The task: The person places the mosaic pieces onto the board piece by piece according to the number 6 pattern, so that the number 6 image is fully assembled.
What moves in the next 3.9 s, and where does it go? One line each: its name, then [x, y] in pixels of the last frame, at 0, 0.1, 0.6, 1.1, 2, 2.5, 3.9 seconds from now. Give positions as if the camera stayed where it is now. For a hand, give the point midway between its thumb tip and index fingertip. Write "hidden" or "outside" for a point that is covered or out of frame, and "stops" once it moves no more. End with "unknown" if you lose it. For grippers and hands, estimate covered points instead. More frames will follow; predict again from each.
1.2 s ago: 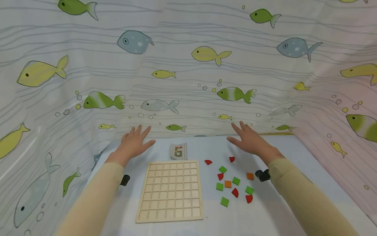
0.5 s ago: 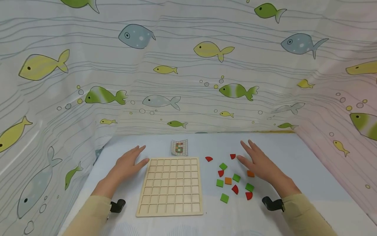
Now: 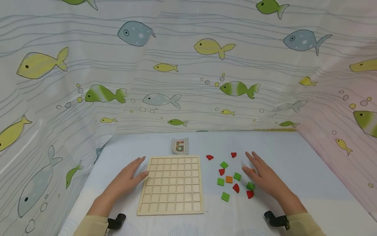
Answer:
red quarter-circle tile: [236, 188] [236, 188] [236, 188] [236, 188] [236, 188] [236, 187] [222, 171]
left hand: [142, 166] [142, 168] [143, 180] [143, 190] [145, 196] [145, 195] [141, 192]
right hand: [242, 162] [242, 164] [244, 173] [240, 181] [232, 190] [233, 190] [219, 174]

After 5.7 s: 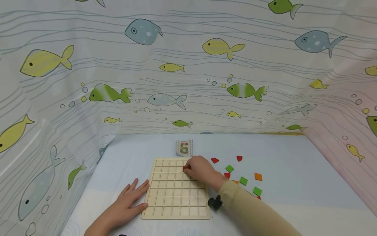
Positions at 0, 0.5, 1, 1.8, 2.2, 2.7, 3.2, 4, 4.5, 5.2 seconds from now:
orange square tile: [258, 176] [258, 176] [258, 176] [258, 176] [258, 176] [258, 176] [258, 177] [259, 177] [245, 172] [211, 167]
right hand: [181, 173] [182, 173] [199, 172] [236, 173] [251, 175] [259, 177] [256, 180] [256, 179] [242, 175] [208, 170]

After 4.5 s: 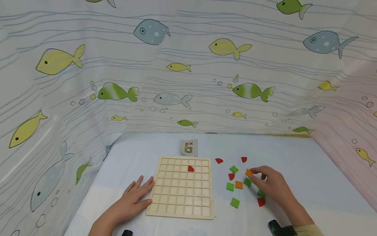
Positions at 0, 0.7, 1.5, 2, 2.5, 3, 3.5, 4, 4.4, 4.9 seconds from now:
orange square tile: [250, 172] [216, 167] [190, 166] [185, 168] stops
right hand: [246, 176] [212, 170] [186, 167] [183, 171] [180, 172] [181, 171] [191, 167] [203, 167] [216, 169] [226, 175]

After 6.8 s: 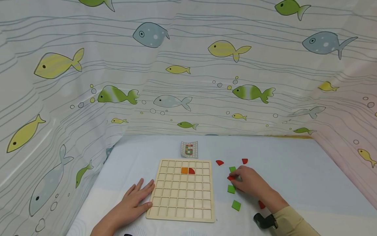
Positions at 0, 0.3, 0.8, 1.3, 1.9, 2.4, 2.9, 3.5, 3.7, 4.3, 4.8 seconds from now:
red quarter-circle tile: [231, 178] [230, 178] [225, 174] [215, 170] [198, 167] [185, 168] [178, 170] stops
right hand: [227, 181] [228, 181] [222, 177] [212, 173] [194, 170] [182, 170] [175, 173] [174, 173] [175, 173] [185, 171] [207, 175]

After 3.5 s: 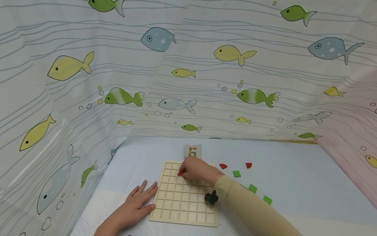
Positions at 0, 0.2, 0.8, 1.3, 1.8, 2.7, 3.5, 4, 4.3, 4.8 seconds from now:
green square tile: [240, 210] [240, 210] [240, 210] [240, 210] [240, 210] [240, 210] [240, 209] [238, 208] [233, 206] [217, 200]
right hand: [177, 176] [178, 176] [189, 174] [211, 178] [226, 187] [235, 207] [236, 214] [234, 212] [230, 210] [212, 205]

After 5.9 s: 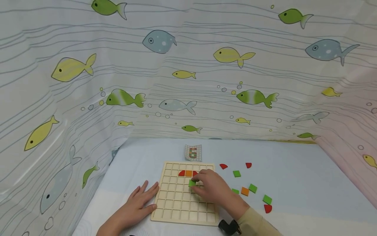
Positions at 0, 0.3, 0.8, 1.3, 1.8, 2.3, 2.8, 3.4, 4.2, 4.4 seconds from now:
green square tile: [193, 184] [187, 181] [183, 180] stops
right hand: [188, 187] [183, 184] [180, 183] [178, 181] [176, 183] [180, 184] [192, 187] [207, 190] [230, 191] [233, 191]

